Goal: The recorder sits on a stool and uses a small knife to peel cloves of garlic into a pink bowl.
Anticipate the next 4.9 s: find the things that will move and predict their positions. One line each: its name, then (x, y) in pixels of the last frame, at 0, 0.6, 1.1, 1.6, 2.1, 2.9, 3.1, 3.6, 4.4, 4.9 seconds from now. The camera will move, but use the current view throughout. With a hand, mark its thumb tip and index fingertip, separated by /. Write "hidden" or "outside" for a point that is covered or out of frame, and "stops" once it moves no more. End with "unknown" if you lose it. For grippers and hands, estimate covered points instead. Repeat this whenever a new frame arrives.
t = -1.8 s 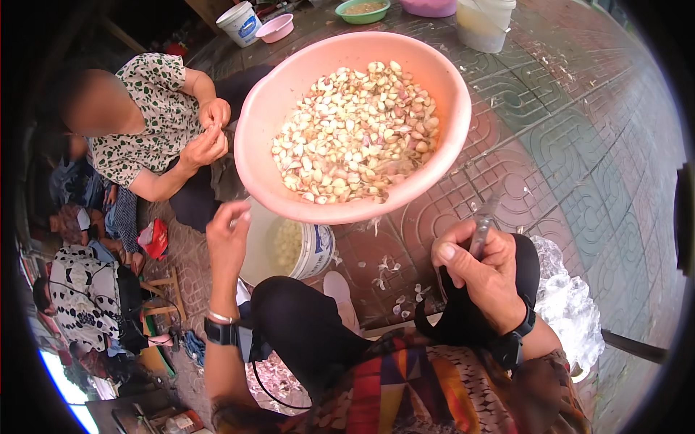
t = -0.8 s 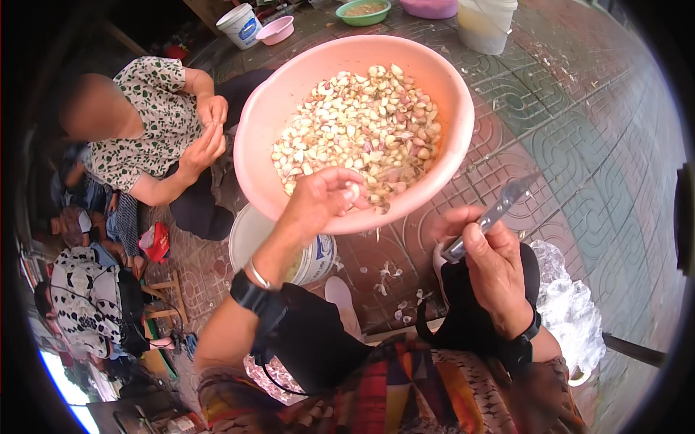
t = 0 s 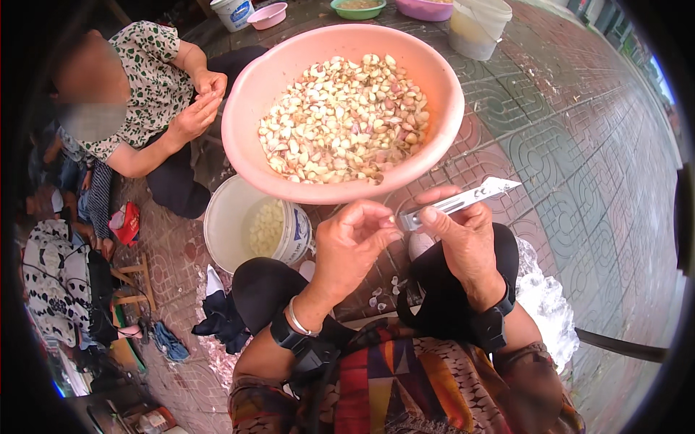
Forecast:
small metal knife: (458, 202) (451, 199) (457, 207) (451, 195) (458, 207) (384, 197) (380, 204) (373, 229) (350, 250) (400, 259)
garlic clove: (390, 220) (393, 225) (387, 226) (394, 234) (373, 204) (366, 233) (374, 228) hidden hidden hidden
left hand: (395, 232)/(387, 215) (395, 235)/(388, 222) (388, 232)/(392, 212) (392, 239)/(402, 217) (377, 206)/(382, 195) (366, 232)/(360, 218) (374, 228)/(366, 217) (354, 228)/(359, 220) (196, 234)/(199, 215) (213, 231)/(214, 228)
right hand: (422, 214)/(419, 200) (420, 209)/(418, 200) (415, 220)/(416, 206) (416, 213)/(415, 214) (431, 221)/(434, 217) (374, 241)/(373, 242) (375, 238)/(374, 243) (377, 258)/(378, 256) (365, 265)/(374, 254) (390, 268)/(396, 259)

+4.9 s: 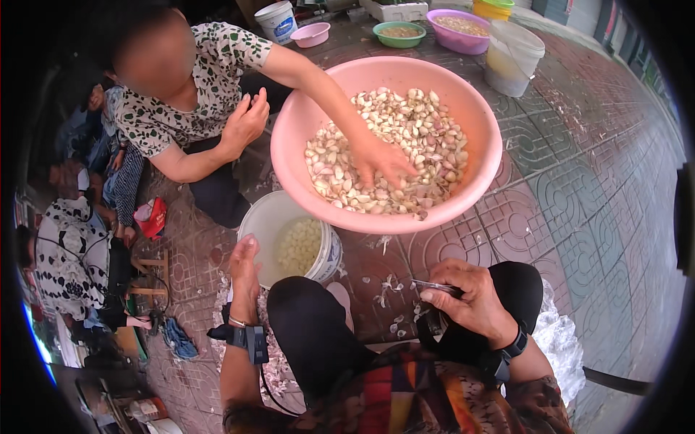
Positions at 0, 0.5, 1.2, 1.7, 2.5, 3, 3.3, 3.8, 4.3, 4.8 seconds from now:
small metal knife: (438, 288) (446, 302) (487, 285) (496, 243) (480, 247) (505, 233) (499, 234) (489, 232) (495, 237) (490, 232)
garlic clove: hidden hidden (407, 149) (442, 236) (441, 257) (428, 249) (435, 254) (438, 266) (433, 256) (434, 266)
left hand: (252, 239)/(252, 237) (372, 169)/(376, 165) (405, 156)/(411, 153) (444, 239)/(447, 224) (444, 259)/(451, 248) (430, 261)/(433, 241) (437, 266)/(437, 244) (441, 272)/(437, 250) (438, 269)/(441, 242) (433, 276)/(445, 250)
right hand: (428, 295)/(433, 288) (442, 305)/(442, 294) (483, 282)/(471, 278) (506, 230)/(487, 225) (457, 258)/(458, 243) (474, 249)/(473, 231) (468, 247)/(466, 232) (463, 241)/(461, 234) (464, 249)/(465, 235) (457, 246)/(457, 241)

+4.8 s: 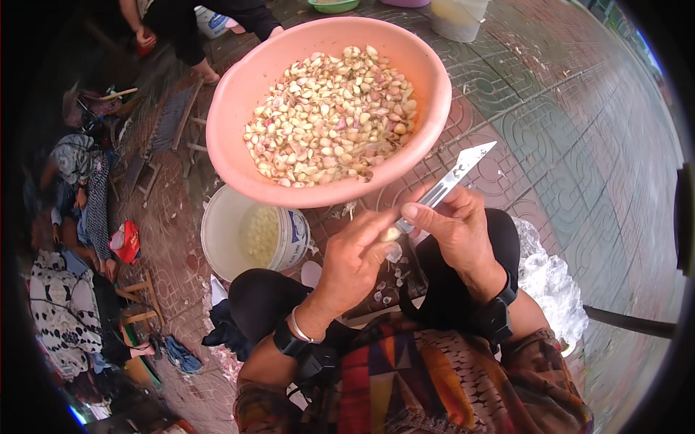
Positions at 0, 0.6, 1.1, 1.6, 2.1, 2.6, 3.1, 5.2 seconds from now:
small metal knife: (445, 186) (440, 183) (424, 209) (419, 221) (402, 248) (408, 239) (471, 224) (341, 252)
garlic clove: (390, 233) (374, 223) (387, 228) (384, 232) hidden hidden hidden hidden
left hand: (392, 245)/(397, 214) (377, 234)/(372, 211) (388, 239)/(381, 219) (395, 241)/(393, 216) (229, 213)/(235, 205) (271, 170)/(268, 177) (347, 152)/(353, 143) (306, 110)/(308, 102)
right hand: (409, 208)/(409, 202) (416, 214)/(409, 210) (402, 236)/(398, 234) (405, 242)/(405, 239) (410, 258)/(402, 247) (400, 255)/(398, 234) (436, 234)/(432, 225) (316, 269)/(320, 253)

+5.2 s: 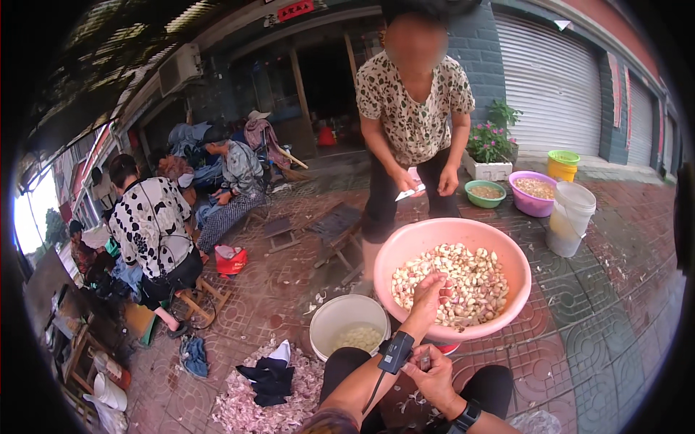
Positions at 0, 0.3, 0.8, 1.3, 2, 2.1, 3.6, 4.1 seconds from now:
small metal knife: (425, 361) (425, 363) (421, 367) (423, 374) (407, 389) (408, 390) (535, 327) (532, 327)
left hand: (443, 279)/(446, 275) (443, 280)/(446, 276) (443, 281)/(444, 279) (450, 284)/(451, 277) (453, 290)/(455, 287) (448, 287)/(450, 283) (478, 299)/(483, 295) (475, 310)/(480, 313)
right hand: (404, 364)/(412, 356) (404, 364)/(413, 359) (399, 370)/(409, 364) (403, 374)/(416, 359) (402, 383)/(419, 353) (401, 382)/(418, 353) (531, 329)/(521, 324) (530, 330)/(518, 329)

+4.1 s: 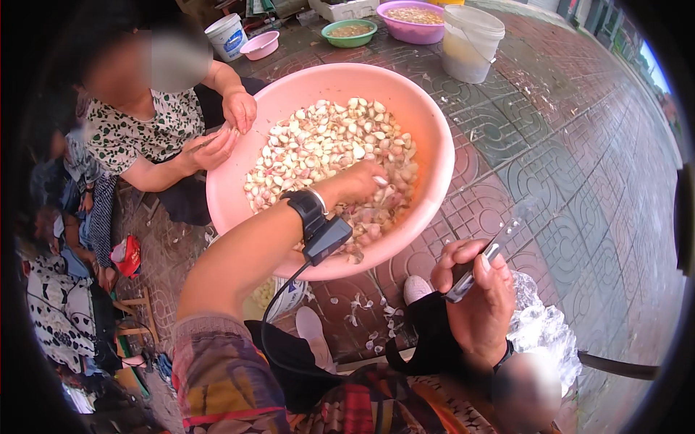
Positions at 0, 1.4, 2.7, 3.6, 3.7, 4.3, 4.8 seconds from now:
small metal knife: (489, 254) (414, 291) (420, 274) (421, 269) (425, 270) (420, 281) (417, 289)
garlic clove: (380, 181) (343, 295) (348, 294) (347, 294) (343, 295) (359, 300) (342, 305)
left hand: (377, 186)/(385, 187) (325, 287)/(343, 284) (357, 303)/(355, 283) (353, 303)/(356, 279) (348, 304)/(350, 278) (364, 304)/(360, 282) (349, 315)/(344, 297)
right hand: (488, 262)/(462, 258) (369, 305)/(371, 279) (385, 285)/(383, 275) (383, 279)/(382, 276) (387, 278)/(386, 274) (373, 298)/(372, 285) (386, 298)/(381, 289)

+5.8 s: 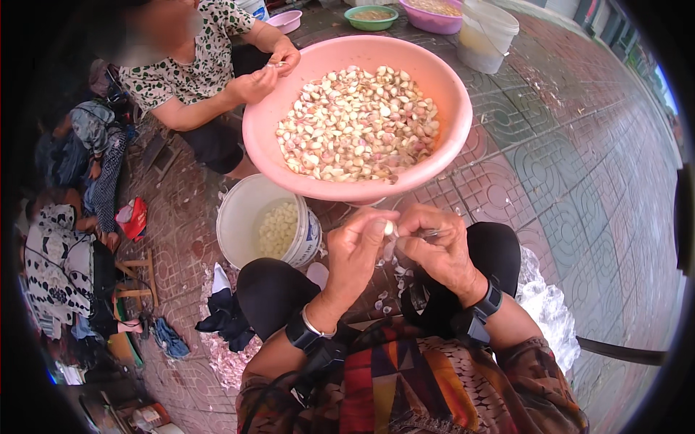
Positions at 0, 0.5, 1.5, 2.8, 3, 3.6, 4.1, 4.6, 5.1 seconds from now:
small metal knife: (431, 232) (438, 220) (411, 218) (423, 198) (420, 197) (432, 189) (427, 195) (425, 197) (429, 207)
garlic clove: (388, 228) (374, 240) hidden hidden hidden hidden hidden hidden hidden
left hand: (385, 224)/(390, 216) (384, 249)/(390, 222) (312, 226)/(321, 212) (345, 220)/(365, 206) (353, 221)/(373, 208) (362, 228)/(373, 206) (381, 234)/(378, 210) (379, 235)/(376, 211) (373, 237)/(368, 216)
right hand: (406, 237)/(405, 234) (410, 239)/(405, 236) (397, 230)/(388, 224) (387, 221)/(387, 201) (390, 219)/(387, 204) (403, 205)/(405, 192) (390, 220)/(388, 202) (392, 217)/(392, 207) (387, 231)/(386, 212)

